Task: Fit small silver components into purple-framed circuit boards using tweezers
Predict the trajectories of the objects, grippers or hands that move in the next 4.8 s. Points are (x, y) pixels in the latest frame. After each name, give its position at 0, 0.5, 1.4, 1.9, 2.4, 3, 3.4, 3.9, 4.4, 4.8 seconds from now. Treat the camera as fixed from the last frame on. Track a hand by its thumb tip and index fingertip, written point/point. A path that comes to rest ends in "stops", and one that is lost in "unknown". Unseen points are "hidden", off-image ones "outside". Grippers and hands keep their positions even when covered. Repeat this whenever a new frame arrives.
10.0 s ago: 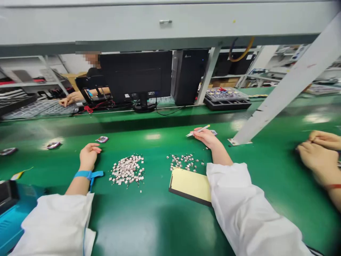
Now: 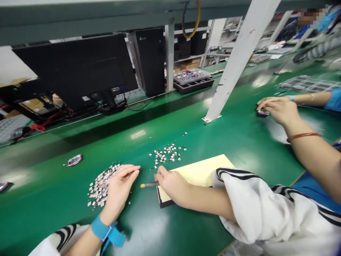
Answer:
metal tweezers with yellow end: (152, 185) (157, 175) (164, 163) (165, 161) (167, 157) (164, 163) (164, 162) (163, 163) (165, 159) (170, 150)
small silver component: hidden (142, 174) (152, 169) (154, 170) (153, 169) (153, 171) (154, 170) (154, 171) (155, 172) hidden
left hand: (141, 170)/(141, 167) (143, 174)/(139, 178) (154, 171)/(152, 166) (154, 172)/(151, 165) (154, 172)/(150, 166) (154, 173)/(151, 166) (155, 173)/(151, 167) (155, 174)/(151, 167) (157, 175)/(155, 169) (123, 165)/(125, 164)
right hand: (154, 180)/(156, 176) (158, 178)/(159, 182) (154, 170)/(154, 171) (154, 171)/(157, 173) (156, 168)/(158, 170) (156, 169)/(157, 173) (155, 170)/(157, 174) (155, 170)/(157, 174) (154, 172)/(159, 173) (168, 158)/(171, 159)

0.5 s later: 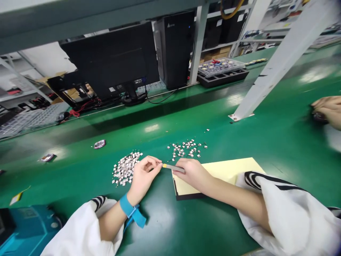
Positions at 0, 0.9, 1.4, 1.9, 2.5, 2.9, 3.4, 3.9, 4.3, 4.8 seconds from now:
metal tweezers with yellow end: (174, 168) (185, 156) (186, 155) (188, 152) (184, 157) (183, 156) (183, 156) (185, 153) (190, 145) (175, 182)
small silver component: (161, 164) (171, 161) (173, 162) (173, 161) (172, 162) (173, 162) (173, 163) (174, 164) hidden hidden
left hand: (161, 164)/(158, 167) (172, 163)/(171, 158) (173, 164)/(170, 157) (173, 164)/(169, 158) (172, 165)/(170, 158) (173, 165)/(170, 159) (173, 166)/(170, 159) (176, 167)/(174, 161) (142, 153)/(144, 152) (153, 154)/(155, 152)
right hand: (175, 171)/(175, 174) (174, 162)/(173, 163) (173, 163)/(176, 166) (176, 160)/(177, 163) (176, 161)/(176, 165) (175, 162)/(176, 166) (175, 162)/(175, 166) (173, 164)/(177, 165) (187, 153)/(190, 154) (179, 183)/(174, 179)

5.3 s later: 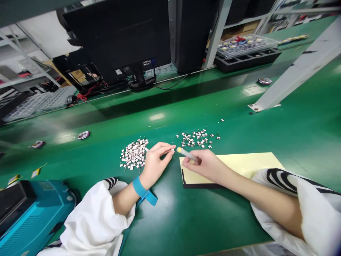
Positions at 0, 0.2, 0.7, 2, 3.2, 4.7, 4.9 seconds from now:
metal tweezers with yellow end: (188, 154) (194, 148) (195, 149) (183, 174) (197, 149) (198, 151) (193, 153)
small silver component: (175, 149) (179, 155) (181, 159) hidden hidden hidden hidden
small silver component: hidden hidden hidden (161, 149) (180, 160) (176, 160) (177, 161)
left hand: (173, 152)/(177, 148) (178, 158)/(180, 154) (181, 162)/(181, 160) (158, 149)/(158, 150) (182, 163)/(178, 156) (179, 164)/(178, 158) (179, 165)/(179, 160)
right hand: (183, 163)/(186, 166) (183, 156)/(184, 159) (182, 160)/(184, 162) (190, 173)/(183, 170) (178, 163)/(186, 153) (181, 159)/(184, 162) (179, 162)/(182, 166)

